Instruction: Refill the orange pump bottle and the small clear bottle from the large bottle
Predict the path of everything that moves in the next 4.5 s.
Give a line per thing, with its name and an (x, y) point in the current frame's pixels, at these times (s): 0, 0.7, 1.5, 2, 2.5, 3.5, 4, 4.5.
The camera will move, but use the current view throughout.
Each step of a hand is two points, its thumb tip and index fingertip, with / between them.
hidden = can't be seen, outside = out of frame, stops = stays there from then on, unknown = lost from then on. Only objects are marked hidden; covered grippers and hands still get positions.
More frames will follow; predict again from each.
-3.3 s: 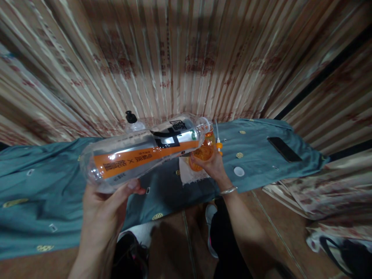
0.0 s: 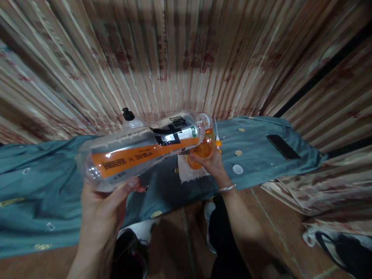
large clear bottle with orange and silver label: (142, 149) (142, 148) (144, 146) (145, 141) (145, 140) (137, 145) stops
left hand: (141, 177)/(121, 166) (140, 177)/(123, 167) (139, 176)/(126, 170) (138, 171)/(128, 161) (140, 166)/(128, 161) (129, 171)/(119, 165) (125, 171)/(120, 178) (122, 173)/(119, 174)
right hand: (188, 155)/(198, 140) (188, 154)/(197, 140) (188, 154)/(198, 140) (188, 154)/(197, 140) (189, 155)/(197, 142) (184, 159)/(192, 144) stops

